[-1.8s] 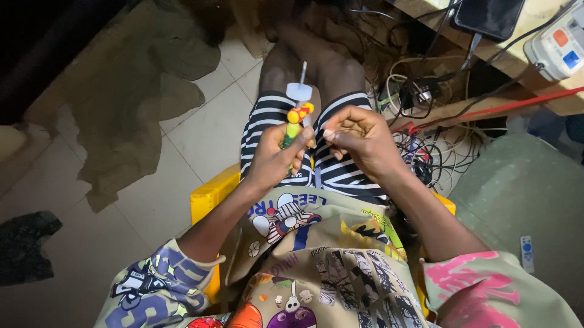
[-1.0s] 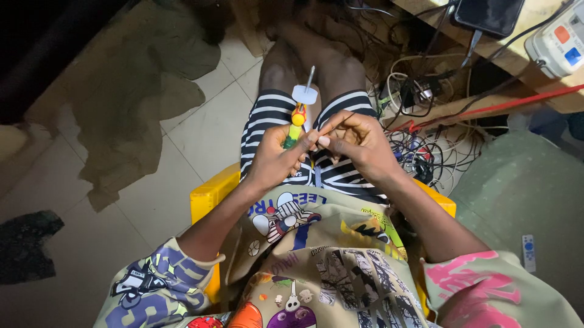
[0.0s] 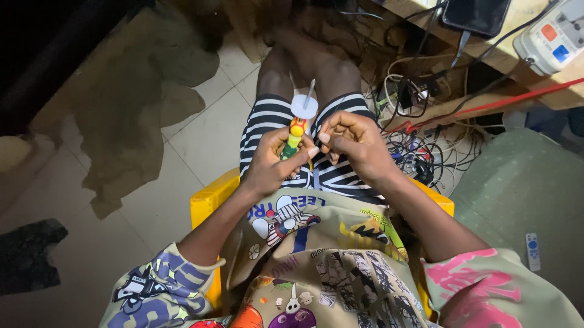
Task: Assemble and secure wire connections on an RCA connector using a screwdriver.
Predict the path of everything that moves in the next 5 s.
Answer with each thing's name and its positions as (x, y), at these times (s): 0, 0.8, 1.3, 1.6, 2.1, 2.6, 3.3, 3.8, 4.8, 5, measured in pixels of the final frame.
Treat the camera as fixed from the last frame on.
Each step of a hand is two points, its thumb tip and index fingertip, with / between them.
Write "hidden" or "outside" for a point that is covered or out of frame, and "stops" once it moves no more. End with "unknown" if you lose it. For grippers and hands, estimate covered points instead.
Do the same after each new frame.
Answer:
thin black wire with small metal connector: (322, 139) (325, 136) (348, 113) (352, 111) (346, 111) (344, 112) (340, 113) (335, 116) (335, 126) (333, 130)
left hand: (313, 153)/(312, 150) (310, 152)/(311, 153) (311, 143)/(313, 162) (310, 143)/(313, 164) (307, 143)/(312, 166) (304, 142)/(312, 165) (302, 138)/(311, 164) (302, 139)/(311, 164) (295, 131)/(308, 159) (294, 131)/(309, 160)
right hand: (326, 138)/(323, 136) (330, 136)/(326, 135) (345, 123)/(342, 125) (348, 119)/(346, 118) (348, 115)/(344, 114) (344, 117)/(339, 114) (343, 118)/(337, 114) (339, 118)/(333, 116) (333, 131)/(330, 125) (330, 134)/(332, 130)

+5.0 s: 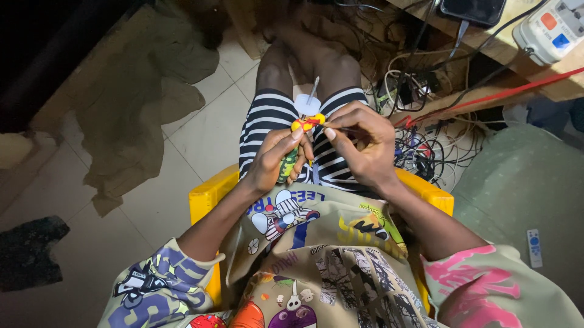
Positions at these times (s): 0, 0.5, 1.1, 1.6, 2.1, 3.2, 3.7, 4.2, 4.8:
green screwdriver with red-yellow cross handle and white disc: (301, 128) (300, 127) (296, 130) (293, 128) (292, 130) (289, 131) (294, 128) stops
thin black wire with small metal connector: (334, 128) (315, 141) (314, 143) (313, 141) (312, 142) (310, 143) (315, 144) stops
left hand: (294, 129)/(309, 158) (293, 128)/(307, 159) (300, 137)/(308, 147) (303, 139)/(285, 111) (300, 136)/(292, 105) (290, 137)/(293, 119) (297, 134)/(293, 108) (310, 146)/(292, 101) (306, 148)/(294, 112)
right hand: (331, 132)/(333, 128) (320, 147)/(322, 139) (321, 151)/(322, 142) (319, 150)/(319, 142) (318, 151)/(318, 144) (318, 151)/(316, 140) (321, 151)/(318, 142) (324, 151)/(320, 141) (328, 147)/(326, 141)

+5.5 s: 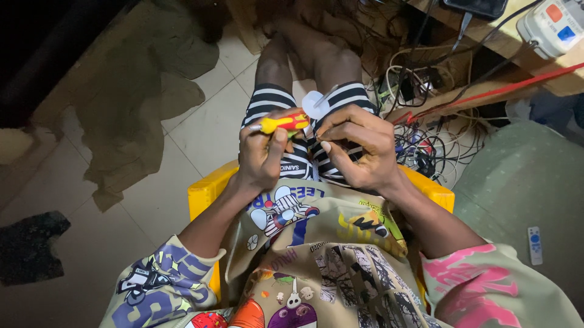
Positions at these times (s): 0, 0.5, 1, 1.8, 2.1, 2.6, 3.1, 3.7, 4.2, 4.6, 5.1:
left hand: (283, 129)/(297, 109) (283, 118)/(240, 72) (289, 126)/(295, 98) (302, 140)/(298, 122) (301, 136)/(300, 125) (301, 136)/(299, 121) (312, 142)/(287, 109) (307, 132)/(299, 122) (302, 127)/(290, 108) (303, 131)/(290, 110) (307, 132)/(292, 112)
right hand: (328, 145)/(327, 140) (327, 145)/(325, 139) (326, 144)/(325, 138) (326, 144)/(322, 136) (325, 140)/(320, 130) (326, 133)/(322, 126) (330, 134)/(327, 128) stops

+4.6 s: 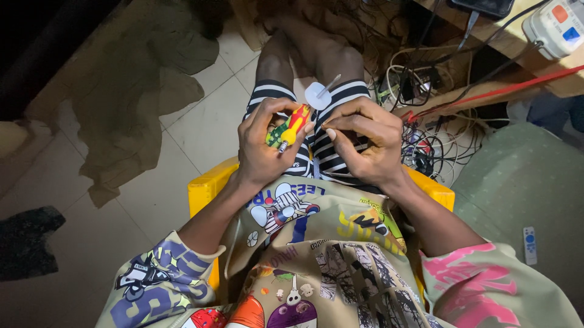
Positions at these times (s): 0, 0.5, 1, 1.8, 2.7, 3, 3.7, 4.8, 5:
green screwdriver with red-yellow cross handle and white disc: (295, 122) (297, 121) (283, 109) (281, 112) (303, 122) (297, 117) (302, 124) (292, 123) (289, 117)
thin black wire with small metal connector: (325, 128) (325, 128) (329, 129) (321, 130) (321, 139) (320, 140) (318, 142) (324, 133) (331, 125)
left hand: (306, 127)/(293, 106) (311, 128)/(296, 108) (295, 127)/(295, 113) (300, 125)/(304, 126) (315, 143)/(315, 146) (312, 141)/(314, 142) (309, 150)/(311, 150) (302, 144)/(305, 144) (300, 138)/(301, 143)
right hand: (333, 131)/(330, 125) (332, 131)/(331, 127) (336, 130)/(330, 130) (327, 133)/(327, 131) (338, 142)/(326, 134) (328, 139)/(328, 133) (325, 139)/(323, 135) (329, 135)/(335, 132) (335, 128)/(339, 125)

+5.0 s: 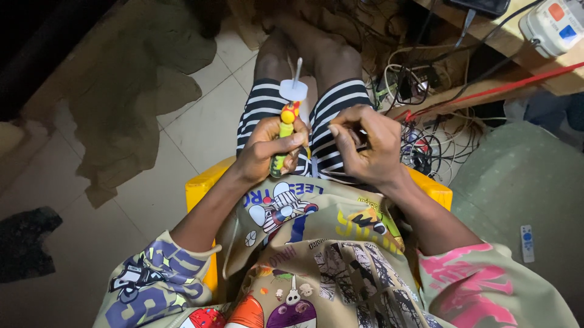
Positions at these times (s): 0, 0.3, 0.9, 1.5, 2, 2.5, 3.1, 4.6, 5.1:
green screwdriver with red-yellow cross handle and white disc: (288, 117) (296, 123) (296, 119) (300, 127) (303, 131) (300, 131) (298, 139) (302, 136) (301, 135)
thin black wire with small metal connector: (330, 125) (335, 117) (340, 115) (339, 118) (336, 122) (333, 127) (328, 138) (324, 127) (326, 126)
left hand: (300, 138)/(301, 142) (307, 131)/(308, 143) (305, 132)/(305, 116) (304, 142)/(313, 131) (304, 149)/(315, 146) (299, 152)/(313, 151) (297, 161)/(310, 158) (302, 155)/(316, 155) (293, 149)/(312, 157)
right hand: (335, 127)/(338, 124) (336, 116)/(341, 115) (342, 113)/(350, 112) (342, 117)/(350, 118) (338, 122)/(351, 121) (335, 126)/(350, 125) (329, 138)/(344, 133) (329, 131)/(335, 123) (332, 129)/(337, 121)

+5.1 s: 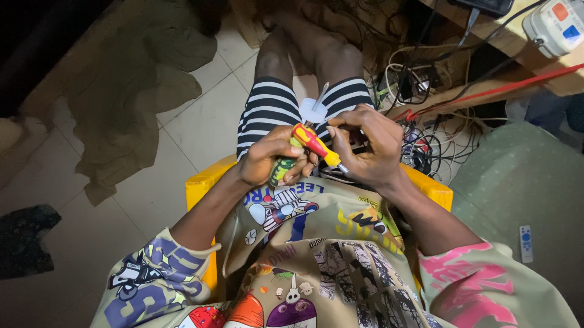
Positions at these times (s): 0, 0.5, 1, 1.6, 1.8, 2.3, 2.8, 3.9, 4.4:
green screwdriver with red-yellow cross handle and white disc: (301, 134) (302, 133) (302, 131) (302, 130) (301, 130) (301, 130) (301, 130) (307, 127) (303, 120)
thin black wire with small metal connector: (327, 126) (323, 129) (321, 126) (318, 127) (316, 125) (316, 126) (315, 127) (321, 117) (318, 117)
left hand: (293, 149)/(312, 156) (288, 122)/(315, 153) (289, 121)/(316, 157) (287, 119)/(312, 155) (286, 119)/(311, 153) (286, 119)/(311, 153) (286, 118)/(310, 155) (298, 114)/(311, 129) (294, 116)/(310, 128)
right hand: (332, 129)/(338, 121) (328, 133)/(333, 125) (329, 134)/(326, 120) (327, 134)/(319, 121) (326, 133)/(317, 116) (325, 133)/(317, 118) (321, 134)/(316, 119) (327, 120)/(322, 113) (328, 123)/(317, 109)

